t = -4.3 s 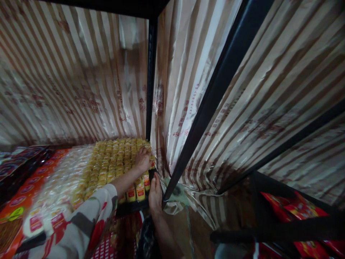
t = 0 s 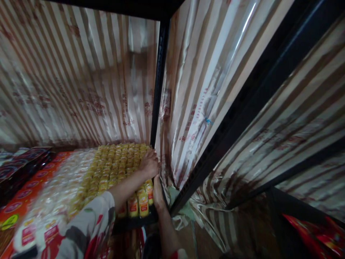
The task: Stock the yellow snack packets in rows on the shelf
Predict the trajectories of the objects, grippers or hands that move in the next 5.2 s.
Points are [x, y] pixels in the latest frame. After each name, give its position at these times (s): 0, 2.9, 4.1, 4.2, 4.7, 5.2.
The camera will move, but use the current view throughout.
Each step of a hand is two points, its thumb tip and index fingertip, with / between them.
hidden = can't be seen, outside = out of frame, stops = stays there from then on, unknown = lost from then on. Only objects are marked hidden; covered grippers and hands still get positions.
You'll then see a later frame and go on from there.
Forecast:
yellow snack packet: hidden [113, 247] [144, 185] [146, 182] [154, 173] [154, 175]
right hand: [157, 173]/[154, 167] outside/[112, 255] [148, 214]/[154, 200] [153, 210]/[157, 197] [155, 204]/[156, 193] [158, 186]/[157, 180]

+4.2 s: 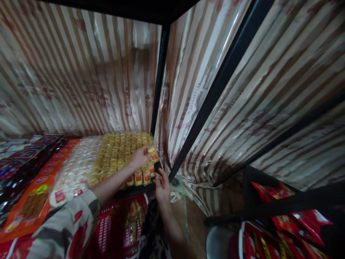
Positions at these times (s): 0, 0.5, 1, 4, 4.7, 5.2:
yellow snack packet: [150, 160] [156, 154] [155, 156] [155, 156] [155, 156] hidden
yellow snack packet: hidden hidden hidden [117, 212] [142, 181] [157, 154]
right hand: [156, 177]/[159, 169] [157, 175]/[157, 168] [159, 163]/[158, 160] [122, 216]/[119, 209] [148, 185]/[146, 177] [159, 178]/[161, 168]

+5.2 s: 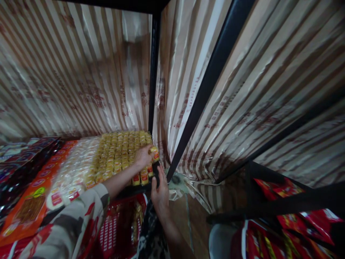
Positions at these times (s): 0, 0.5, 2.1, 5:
left hand: [154, 152]/[153, 146] [153, 159]/[153, 154] [122, 219]/[122, 220] unknown
right hand: [155, 178]/[157, 167] [154, 170]/[156, 163] [120, 206]/[118, 203] unknown

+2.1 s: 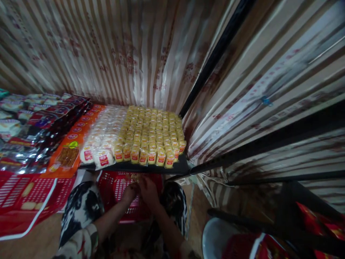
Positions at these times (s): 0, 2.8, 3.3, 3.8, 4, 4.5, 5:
yellow snack packet: hidden hidden hidden [139, 182] [145, 180] [151, 179] [157, 176]

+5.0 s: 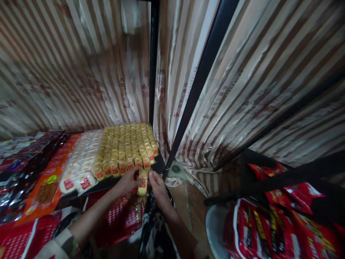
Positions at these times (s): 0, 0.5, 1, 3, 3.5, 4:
yellow snack packet: [142, 183] [156, 152] stops
left hand: [143, 178]/[143, 172] [155, 152]/[155, 145] [157, 152]/[157, 148] unknown
right hand: [150, 173]/[145, 172] [149, 177]/[146, 169] [155, 170]/[157, 158] unknown

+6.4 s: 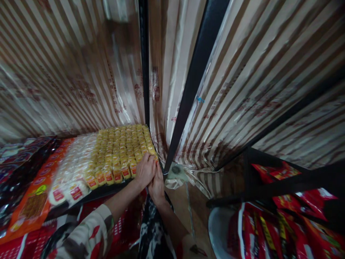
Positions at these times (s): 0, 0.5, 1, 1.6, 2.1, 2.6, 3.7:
left hand: [153, 163]/[155, 160] [144, 184]/[148, 175] [144, 180]/[146, 171] [145, 176]/[149, 167] [155, 160]/[159, 155] [148, 163]/[154, 159] [142, 182]/[149, 172]
right hand: [151, 176]/[155, 163] [155, 178]/[154, 164] [152, 177]/[154, 163] [152, 178]/[152, 163] [152, 176]/[150, 167] [149, 179]/[147, 168] [152, 180]/[150, 165]

